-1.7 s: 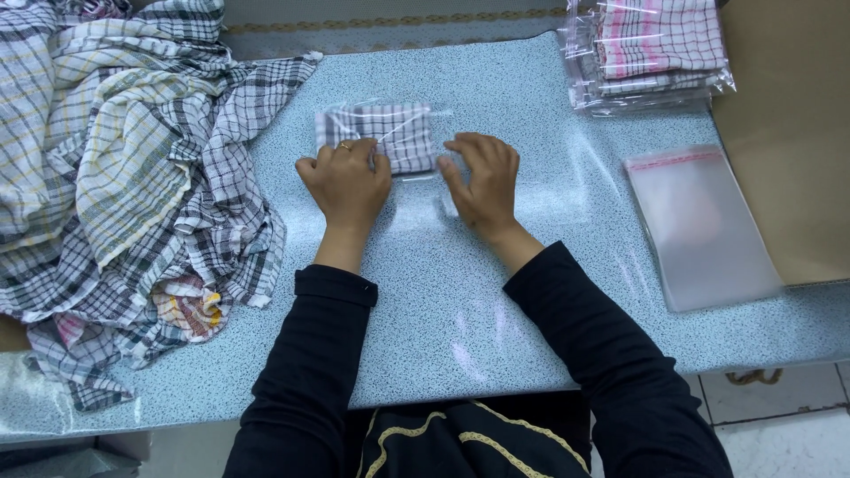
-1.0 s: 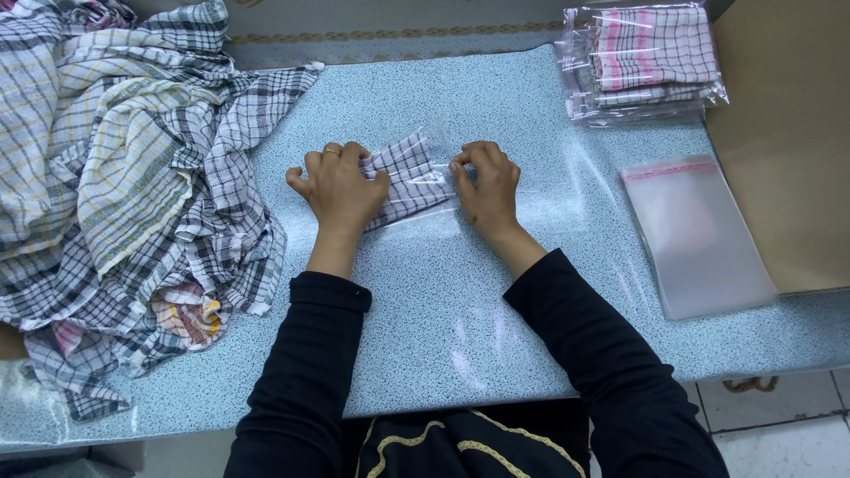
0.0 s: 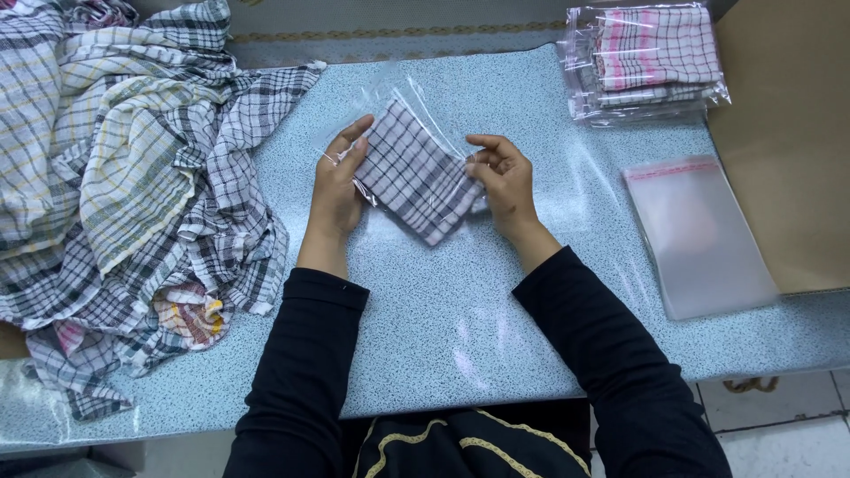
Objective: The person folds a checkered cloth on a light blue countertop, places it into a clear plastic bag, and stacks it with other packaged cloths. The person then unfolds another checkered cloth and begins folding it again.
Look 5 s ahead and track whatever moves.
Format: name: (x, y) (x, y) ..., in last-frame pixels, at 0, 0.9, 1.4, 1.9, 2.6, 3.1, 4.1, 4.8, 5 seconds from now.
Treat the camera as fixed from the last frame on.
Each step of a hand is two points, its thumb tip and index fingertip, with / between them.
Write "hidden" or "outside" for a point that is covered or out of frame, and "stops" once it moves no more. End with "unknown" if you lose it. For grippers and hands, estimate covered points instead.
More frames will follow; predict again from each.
checkered cloth in clear plastic bag: (416, 170) (448, 137) (679, 47) (670, 57) (661, 46) stops
black and white checkered cloth: (260, 114) (260, 114) (260, 114) (260, 114) (260, 114) (303, 169) (364, 154) (459, 115) (460, 149)
left hand: (364, 138)/(369, 119) (336, 137)/(367, 112) (345, 128)/(367, 108) (349, 132)/(375, 113) (239, 139)/(275, 108) (376, 165)/(377, 184) (308, 127)/(336, 110) (364, 154)/(358, 129) (394, 164)/(398, 141)
right hand: (468, 170)/(467, 138) (443, 200)/(424, 155) (717, 55)/(734, 32) (646, 91)/(653, 68) (446, 167)/(432, 150) (438, 177)/(429, 146) (401, 258)/(396, 268) (424, 203)/(415, 170) (420, 210)/(424, 202)

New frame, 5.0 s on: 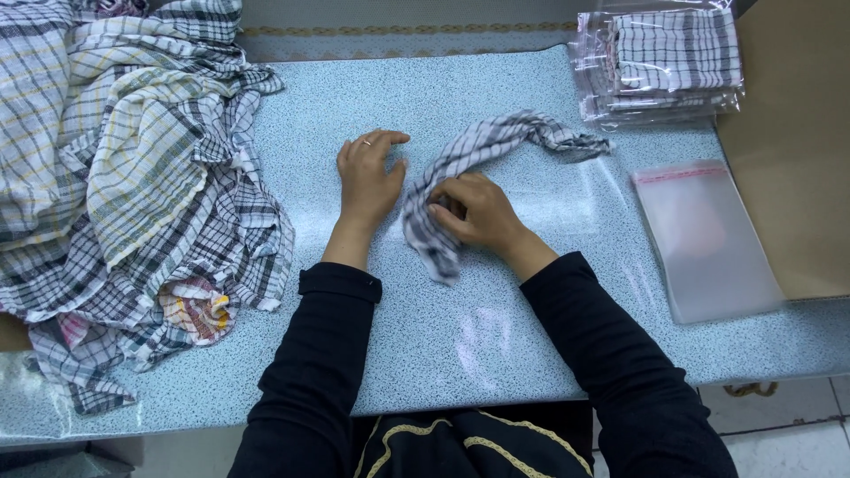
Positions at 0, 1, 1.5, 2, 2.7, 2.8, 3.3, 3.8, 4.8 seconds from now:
black and white checkered cloth: (471, 149) (435, 164) (404, 162) (410, 167) (427, 166) (437, 162) (433, 158) (428, 143) (433, 147)
left hand: (401, 162)/(407, 140) (410, 167)/(425, 172) (401, 169)/(404, 139) (389, 158)/(375, 133) (411, 164)/(385, 131) (413, 164)/(383, 132) (326, 165)/(337, 141) (360, 153)/(371, 147) (355, 160)/(365, 137)
right hand: (428, 209)/(431, 201) (429, 208)/(427, 200) (419, 216)/(410, 179) (484, 179)/(481, 185) (451, 171)/(459, 150) (473, 161)/(487, 136) (481, 151)/(486, 123) (454, 178)/(456, 158) (519, 153)/(521, 144)

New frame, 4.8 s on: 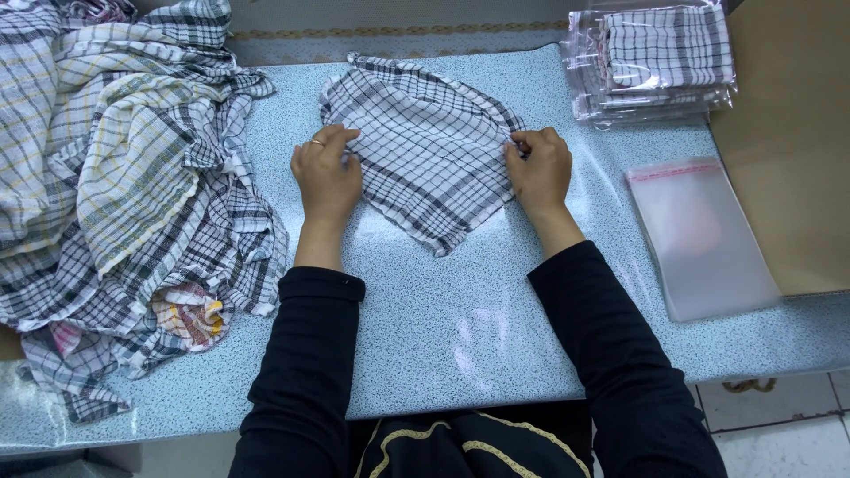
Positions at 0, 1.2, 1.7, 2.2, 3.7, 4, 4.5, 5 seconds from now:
black and white checkered cloth: (425, 146) (378, 141) (374, 134) (371, 136) (370, 134) (370, 134) (369, 135) (382, 147)
left hand: (347, 160)/(358, 137) (377, 163)/(373, 142) (433, 181)/(434, 181) (423, 169)/(425, 163) (427, 170)/(429, 171) (422, 170)/(428, 173) (433, 172)/(437, 173) (447, 189)/(429, 190)
right hand: (511, 150)/(513, 142) (430, 227)/(397, 204) (439, 179)/(439, 166) (434, 185)/(445, 172) (441, 176)/(437, 174) (440, 180)/(435, 174) (443, 173)/(443, 163) (484, 147)/(471, 149)

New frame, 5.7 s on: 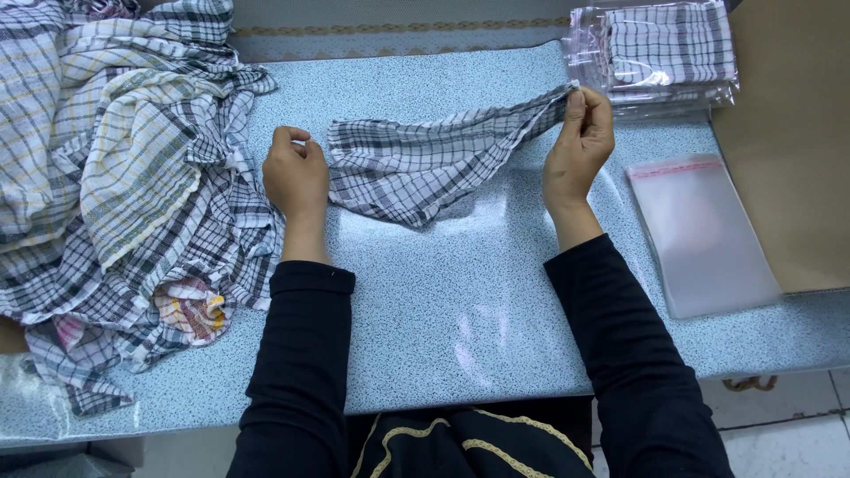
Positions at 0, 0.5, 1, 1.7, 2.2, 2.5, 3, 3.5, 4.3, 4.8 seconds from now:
black and white checkered cloth: (425, 159) (429, 167) (458, 142) (474, 130) (472, 133) stops
left hand: (310, 149)/(309, 143) (346, 157)/(337, 146) (360, 163)/(373, 164) (411, 172)/(416, 166) (412, 177)/(410, 163) (412, 171)/(408, 162) (409, 156)/(402, 152) (407, 157)/(407, 163) (413, 178)/(412, 174) (419, 190)/(426, 186)
right hand: (580, 95)/(569, 95) (540, 115)/(540, 135) (542, 129)/(554, 105) (432, 187)/(430, 183) (421, 216)/(421, 209) (413, 235)/(416, 234) (416, 211)/(421, 206) (425, 192)/(417, 186) (439, 194)/(434, 187) (437, 192)/(434, 196)

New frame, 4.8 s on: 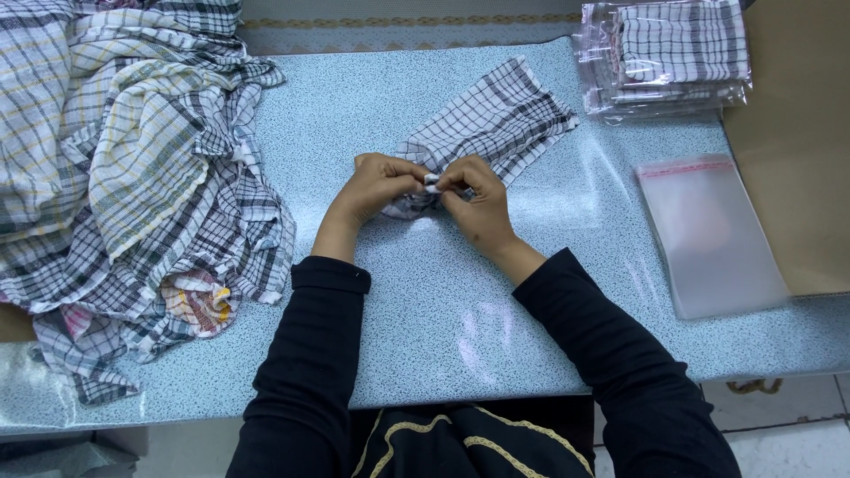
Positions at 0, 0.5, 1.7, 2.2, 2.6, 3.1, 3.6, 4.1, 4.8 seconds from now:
black and white checkered cloth: (478, 133) (456, 127) (409, 124) (417, 131) (426, 128) (398, 150) (414, 175) (429, 205) (442, 226)
left hand: (426, 185)/(433, 181) (359, 124)/(363, 118) (311, 134)/(309, 115) (295, 132)/(284, 121) (305, 154)/(306, 126) (405, 157)/(398, 131) (398, 184)/(420, 178) (406, 175)/(419, 166) (431, 195)/(447, 189)
right hand: (444, 188)/(441, 190) (437, 168)/(444, 150) (507, 152)/(514, 148) (542, 118)/(553, 101) (548, 141)/(541, 131) (457, 173)/(462, 161) (475, 158)/(474, 164) (466, 179)/(461, 159) (461, 174)/(481, 165)

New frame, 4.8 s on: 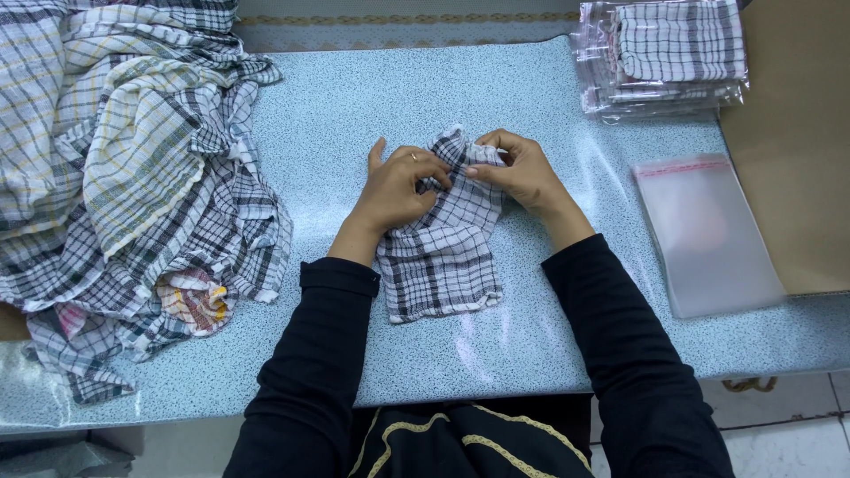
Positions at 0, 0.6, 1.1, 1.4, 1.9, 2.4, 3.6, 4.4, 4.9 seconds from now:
black and white checkered cloth: (444, 226) (444, 200) (442, 191) (443, 193) (441, 192) (441, 189) (433, 177) (432, 172) (431, 165)
left hand: (432, 195)/(448, 189) (427, 166)/(437, 145) (385, 147)/(375, 154) (405, 156)/(393, 160) (402, 147)/(395, 150) (393, 151)/(389, 145) (421, 158)/(408, 133) (392, 153)/(384, 127) (394, 159)/(394, 136)
right hand: (463, 174)/(483, 165) (450, 161)/(453, 124) (444, 174)/(452, 139) (446, 170)/(452, 137) (447, 168)/(456, 134) (446, 171)/(458, 137) (438, 179)/(447, 143) (449, 176)/(450, 147) (442, 192)/(445, 177)

